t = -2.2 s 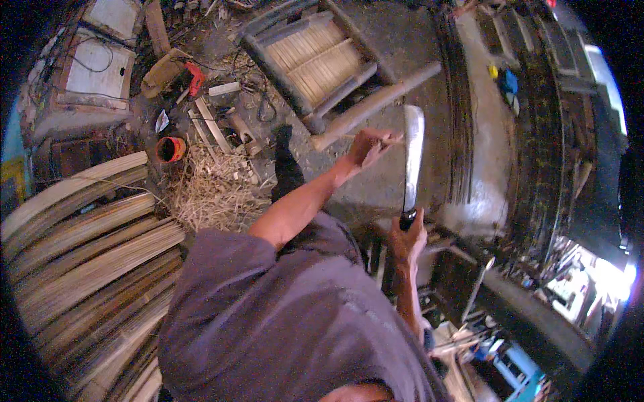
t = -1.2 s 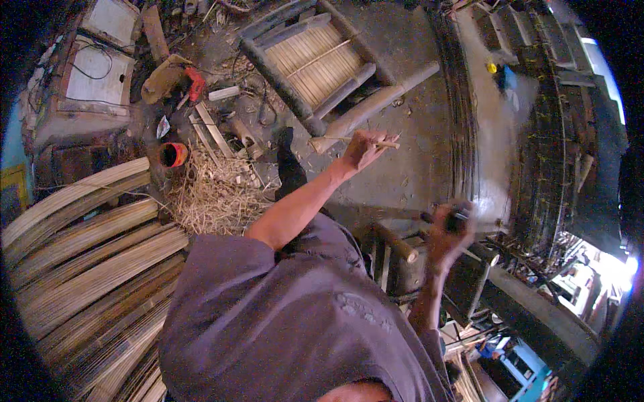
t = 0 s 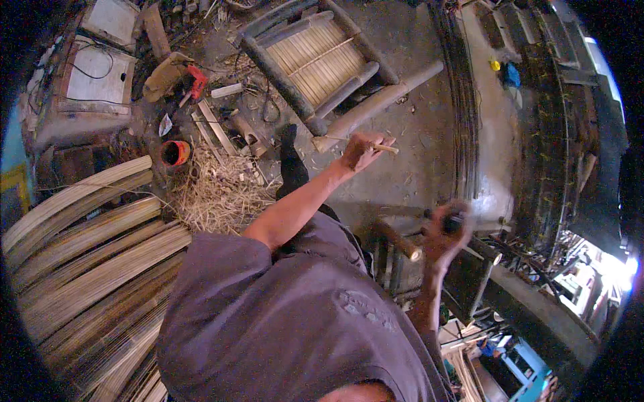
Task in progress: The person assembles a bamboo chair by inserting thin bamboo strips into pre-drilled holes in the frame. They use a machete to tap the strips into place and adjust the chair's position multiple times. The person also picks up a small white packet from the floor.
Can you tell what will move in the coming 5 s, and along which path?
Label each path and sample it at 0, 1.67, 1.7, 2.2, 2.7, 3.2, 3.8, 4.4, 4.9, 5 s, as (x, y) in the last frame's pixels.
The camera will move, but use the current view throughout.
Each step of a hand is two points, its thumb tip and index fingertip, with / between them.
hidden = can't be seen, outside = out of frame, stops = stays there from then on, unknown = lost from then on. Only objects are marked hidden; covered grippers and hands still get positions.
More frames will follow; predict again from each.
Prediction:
machete: (483, 176) (330, 145) (334, 143) (349, 149) (337, 162) (327, 176) (318, 159) (359, 180) (377, 193) (375, 201)
long thin bamboo strip: (376, 146) (325, 153) (325, 152) (289, 157) (284, 153) (280, 154) (257, 156) (331, 150) (361, 186) (367, 190)
left hand: (393, 149)/(384, 147) (340, 146)/(340, 147) (339, 146)/(340, 147) (283, 150)/(285, 162) (276, 142)/(285, 155) (280, 142)/(286, 158) (277, 150)/(274, 162) (343, 152)/(337, 162) (292, 96)/(289, 110) (287, 95)/(288, 108)
right hand: (443, 215)/(449, 211) (333, 160)/(331, 168) (336, 158)/(333, 167) (344, 158)/(339, 167) (340, 170)/(336, 177) (336, 183)/(336, 192) (313, 188)/(328, 168) (342, 201)/(355, 202) (359, 198)/(354, 206) (361, 205)/(353, 214)

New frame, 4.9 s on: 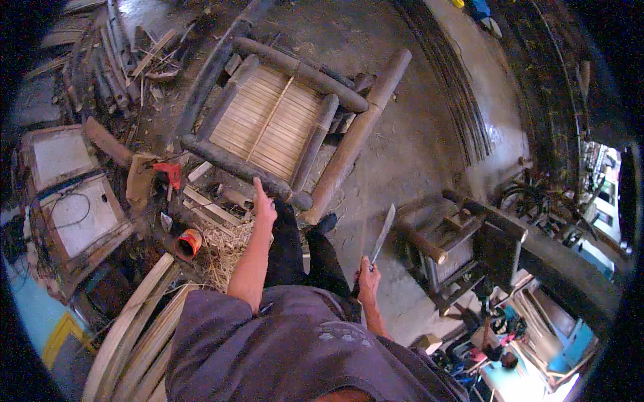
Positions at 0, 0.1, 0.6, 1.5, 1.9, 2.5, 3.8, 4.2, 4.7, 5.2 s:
machete: (380, 244) (382, 251) (386, 256) (369, 264) (365, 262) (422, 190) (389, 180) (424, 162) (442, 142) (413, 149)
long thin bamboo strip: (363, 244) (369, 240) (373, 252) (362, 256) (357, 256) (418, 192) (420, 138) (440, 136) (443, 124) (427, 126)
dark bamboo chair with pale slatted back: (280, 126) (279, 125) (274, 118) (323, 45) (332, 47) (328, 52) (324, 15) (333, 12) (326, 23) (334, 0)
left hand: (259, 180)/(264, 186) (254, 175)/(263, 180) (252, 167)/(255, 169) (374, 9)/(321, 22) (384, 9)/(333, 21) (373, 18)/(325, 28) outside outside (198, 16)/(216, 22) outside
right hand: (365, 258)/(363, 265) (369, 262)/(365, 270) (373, 264)/(367, 271) (356, 266)/(350, 276) (348, 267)/(344, 275) (405, 204)/(419, 189) (433, 181)/(398, 170) (443, 169)/(418, 158) (453, 149)/(432, 146) (420, 163)/(391, 154)

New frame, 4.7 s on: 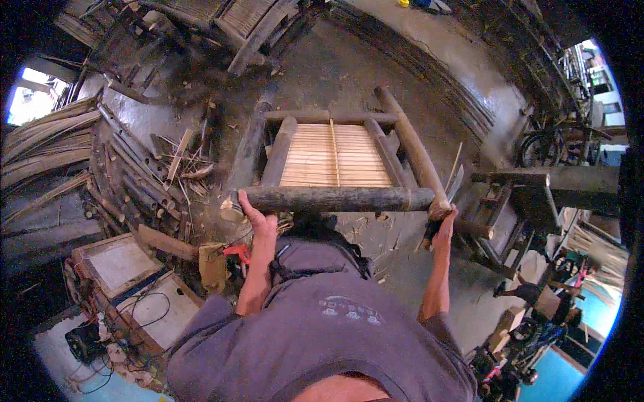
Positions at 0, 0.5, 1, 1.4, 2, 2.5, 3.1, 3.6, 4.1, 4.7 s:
machete: (448, 199) (425, 228) (422, 209) (390, 252) (346, 200) (328, 160) (341, 150) (338, 172) stops
long thin bamboo strip: (443, 196) (425, 224) (428, 200) (392, 242) (347, 179) (326, 153) (329, 140) stops
dark bamboo chair with pale slatted back: (334, 163) (318, 160) (329, 149) (354, 123) (350, 121) (367, 107) stops
left hand: (238, 192)/(250, 183) (217, 140)/(230, 136) (263, 71)/(268, 73) (313, 34)/(295, 52) (321, 33)/(296, 53) (238, 208)/(233, 206) (240, 321)/(239, 324) (284, 296)/(284, 298) (311, 296)/(314, 297) (232, 259)/(234, 260)
right hand: (456, 207)/(441, 203) (428, 246)/(411, 236) (435, 205)/(418, 204) (381, 246)/(400, 250) (333, 213)/(357, 205) (323, 173)/(337, 155) (342, 172)/(347, 156) (362, 202)/(368, 200) (300, 163)/(308, 162) (194, 171)/(203, 168)

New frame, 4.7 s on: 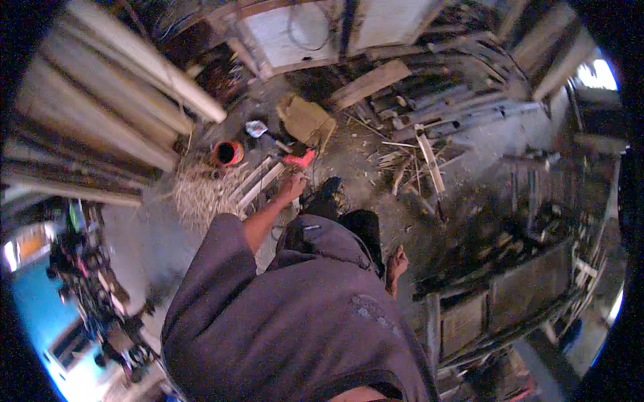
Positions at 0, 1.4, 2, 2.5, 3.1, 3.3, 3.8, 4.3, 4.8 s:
small white packet: (256, 129) (256, 129) (256, 129) (265, 137) (291, 234) (300, 247) (342, 304) (295, 355) (261, 358)
short flat bamboo stick: hidden hidden hidden hidden (316, 199) (318, 213) (292, 272) (252, 310) (243, 335)
left hand: (305, 183)/(303, 180) (327, 190)/(314, 190) (333, 189)/(318, 191) (328, 191)/(315, 195) (297, 218)/(291, 222) (306, 229)/(306, 228) (337, 298)/(334, 299) (288, 357)/(292, 349) (263, 358)/(266, 352)
right hand: (400, 250)/(395, 255) (277, 128)/(274, 126) (282, 122)/(287, 119) (271, 134)/(271, 131) (319, 206)/(314, 204) (319, 220)/(313, 219) (292, 268)/(291, 266) (253, 313)/(253, 308) (241, 337)/(243, 334)

